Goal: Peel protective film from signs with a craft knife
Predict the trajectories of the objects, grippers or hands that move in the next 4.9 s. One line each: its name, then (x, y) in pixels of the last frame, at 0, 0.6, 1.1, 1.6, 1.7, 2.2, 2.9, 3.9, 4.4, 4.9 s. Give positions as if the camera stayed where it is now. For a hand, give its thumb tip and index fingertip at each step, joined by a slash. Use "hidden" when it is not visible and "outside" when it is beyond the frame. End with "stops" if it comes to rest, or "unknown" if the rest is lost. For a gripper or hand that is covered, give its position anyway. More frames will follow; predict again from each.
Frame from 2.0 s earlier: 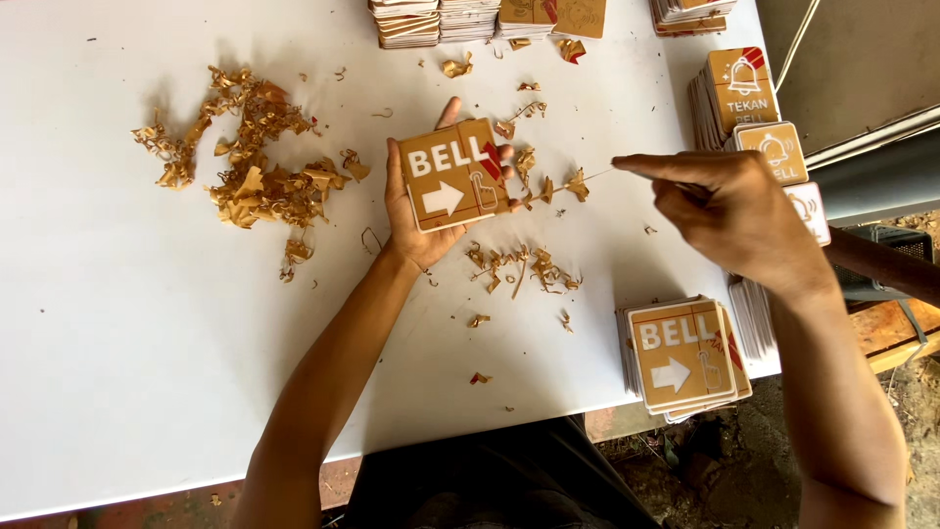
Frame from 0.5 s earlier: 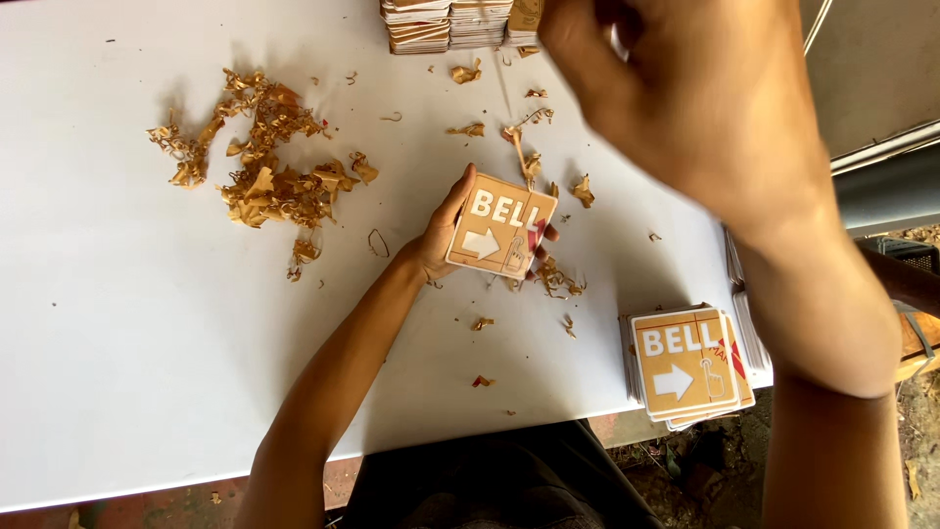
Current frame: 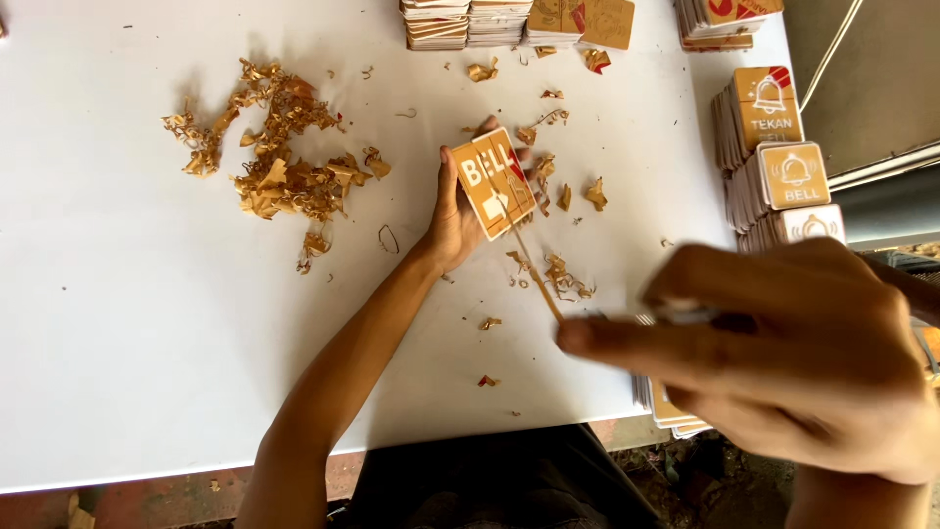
square BELL arrow sign with red corner mark: (492, 182) (484, 179) (487, 176) (489, 182) (488, 182) (519, 201) (540, 211) (629, 283) (701, 346) (697, 355)
silver craft knife: (679, 312) (819, 510) (721, 412) (625, 315) (605, 295) (577, 211) (624, 292) (652, 282) (712, 343) (735, 343)
long strip of brown protective film: (538, 279) (637, 397) hidden hidden hidden hidden hidden hidden hidden hidden
left hand: (443, 151)/(499, 123) (431, 151)/(472, 110) (419, 137)/(485, 104) (427, 147)/(495, 110) (425, 147)/(495, 111) (444, 165)/(531, 122) (452, 204)/(546, 138) (604, 304)/(642, 234) (617, 309)/(651, 285) (568, 289)/(596, 277)
right hand: (666, 356)/(577, 320) (788, 506)/(807, 489) (791, 245)/(719, 132) (659, 253)/(579, 223) (618, 287)/(589, 273) (590, 215)/(583, 192) (592, 305)/(598, 308) (598, 343)/(652, 265) (637, 370)/(743, 344) (646, 384)/(731, 354)

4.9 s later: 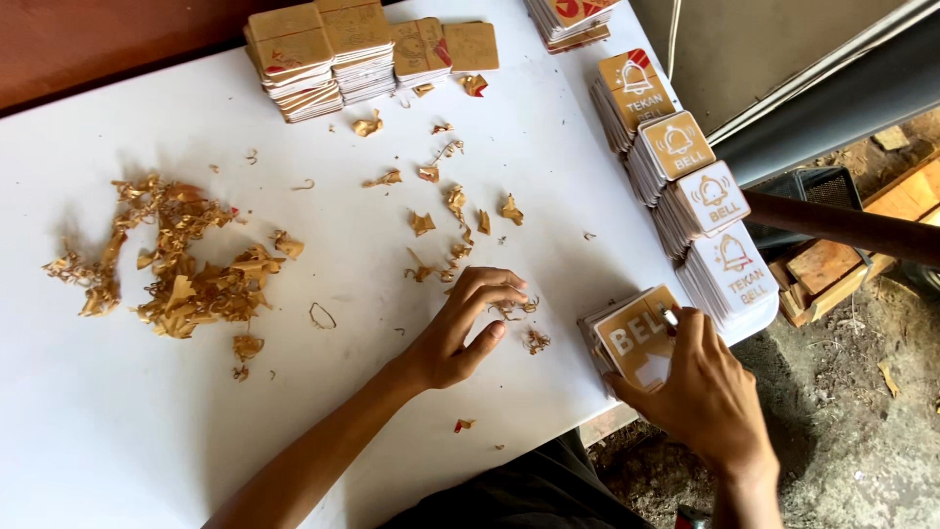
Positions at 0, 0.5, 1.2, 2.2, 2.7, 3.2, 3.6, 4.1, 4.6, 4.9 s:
square BELL arrow sign with round red logo: (582, 6) (582, 6) outside (218, 229) (299, 428) (400, 265) (382, 253) (378, 230) (369, 228) (369, 229)
silver craft knife: (671, 319) outside outside (493, 311) (572, 264) (528, 126) (467, 224) (448, 259) hidden hidden
left hand: (497, 327)/(523, 303) (425, 278)/(456, 299) (406, 270)/(440, 291) (309, 155)/(313, 57) (277, 152)/(434, 98) (334, 199)/(429, 184) (347, 195)/(373, 139) (321, 212)/(381, 151) (313, 225)/(380, 157) (313, 230)/(382, 162)
right hand: (605, 383)/(672, 329) (571, 46)/(591, 20) outside (465, 326)/(480, 305) (502, 315)/(530, 281) (465, 183)/(493, 174) (478, 226)/(492, 237) (461, 257)/(440, 251) (458, 267)/(425, 263) (455, 270)/(420, 264)

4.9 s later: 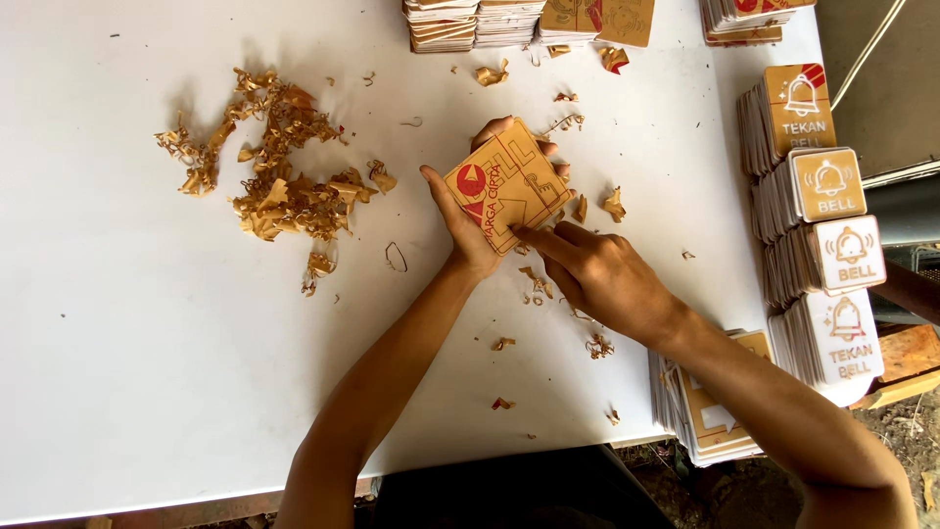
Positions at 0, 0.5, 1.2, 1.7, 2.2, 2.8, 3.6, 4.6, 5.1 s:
left hand: (418, 168)/(506, 117) (419, 169)/(498, 120) (424, 176)/(492, 127) (421, 174)/(502, 115) (416, 171)/(509, 105) (411, 165)/(495, 100) (440, 160)/(538, 126) (432, 161)/(527, 123) (432, 162)/(528, 123)
right hand: (549, 250)/(516, 233) (546, 252)/(514, 236) (536, 253)/(516, 240) (542, 243)/(515, 222) (557, 239)/(530, 216) (560, 249)/(530, 225) (550, 249)/(523, 229) (561, 249)/(537, 227) (558, 248)/(535, 223)

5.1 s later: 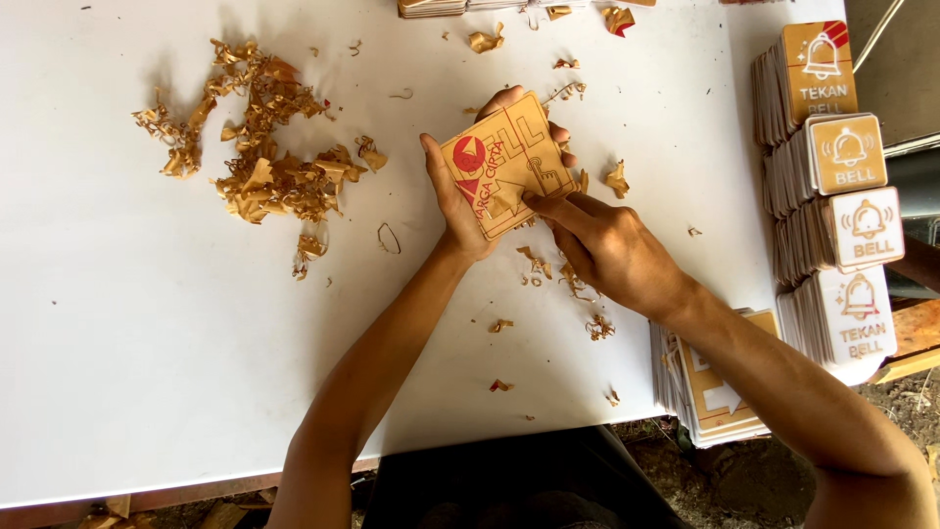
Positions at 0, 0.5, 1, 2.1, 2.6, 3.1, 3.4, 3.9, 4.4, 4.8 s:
square BELL arrow sign with round red logo: (507, 165) (508, 169) (513, 170) (489, 151) (512, 152) (553, 173) (554, 171) (531, 161) (525, 174) (530, 182)
silver craft knife: hidden hidden (559, 212) (604, 267) (598, 194) (576, 219) (571, 225) hidden hidden hidden
left hand: (418, 136)/(520, 91) (427, 136)/(527, 97) (431, 145)/(532, 93) (397, 145)/(482, 66) (424, 138)/(501, 75) (481, 158)/(564, 109) (479, 159)/(564, 108) (453, 145)/(526, 82) (439, 152)/(518, 106) (447, 173)/(553, 114)
right hand: (555, 226)/(530, 199) (552, 224)/(530, 200) (548, 222)/(537, 197) (562, 270)/(550, 269) (601, 221)/(574, 184) (563, 222)/(553, 206) (564, 219)/(551, 209) (572, 205)/(544, 198) (571, 199)/(551, 187) (549, 214)/(527, 202)

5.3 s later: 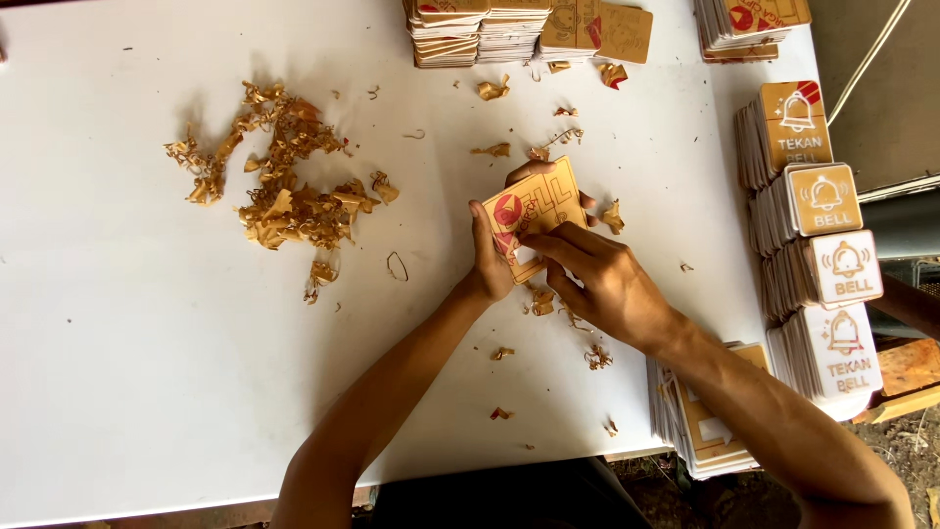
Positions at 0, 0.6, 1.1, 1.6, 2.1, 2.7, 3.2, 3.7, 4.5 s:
silver craft knife: hidden hidden hidden (614, 227) (568, 271) (554, 252) (542, 237) (542, 239) (597, 227)
left hand: (491, 204)/(561, 162) (472, 199)/(539, 178) (473, 212)/(560, 176) (477, 218)/(557, 171) (443, 202)/(517, 146) (451, 207)/(535, 156) (452, 220)/(537, 171) (453, 220)/(536, 172) (463, 226)/(533, 164)
right hand: (546, 257)/(522, 244) (536, 258)/(517, 242) (553, 261)/(527, 242) (607, 238)/(588, 211) (583, 278)/(535, 241) (554, 246)/(527, 232) (549, 248)/(529, 229) (545, 244)/(529, 225) (574, 237)/(567, 203)

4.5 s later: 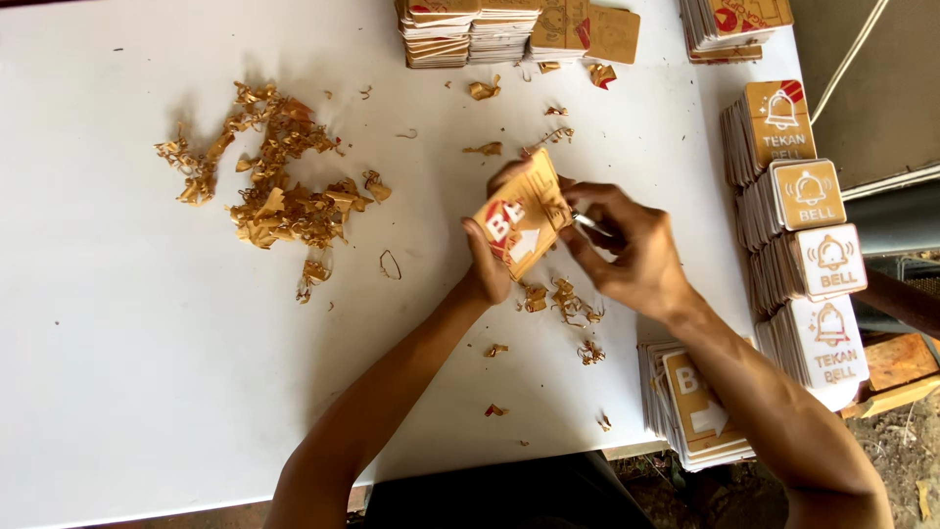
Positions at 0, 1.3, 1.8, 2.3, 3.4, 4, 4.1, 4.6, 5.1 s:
silver craft knife: (587, 223) hidden (558, 231) (578, 223) (579, 211) hidden hidden hidden (581, 247)
left hand: (456, 223)/(524, 161) (446, 219)/(526, 156) (447, 217)/(529, 162) (465, 226)/(547, 180) (445, 210)/(513, 143) (441, 210)/(524, 152) (442, 211)/(525, 154) (449, 211)/(519, 159) (436, 213)/(506, 150)
right hand: (566, 233)/(558, 199) (565, 227)/(548, 212) (558, 227)/(537, 221) (555, 229)/(554, 206) (574, 218)/(550, 181) (564, 217)/(545, 206) (562, 216)/(544, 206) (568, 213)/(548, 191) (565, 245)/(542, 208)

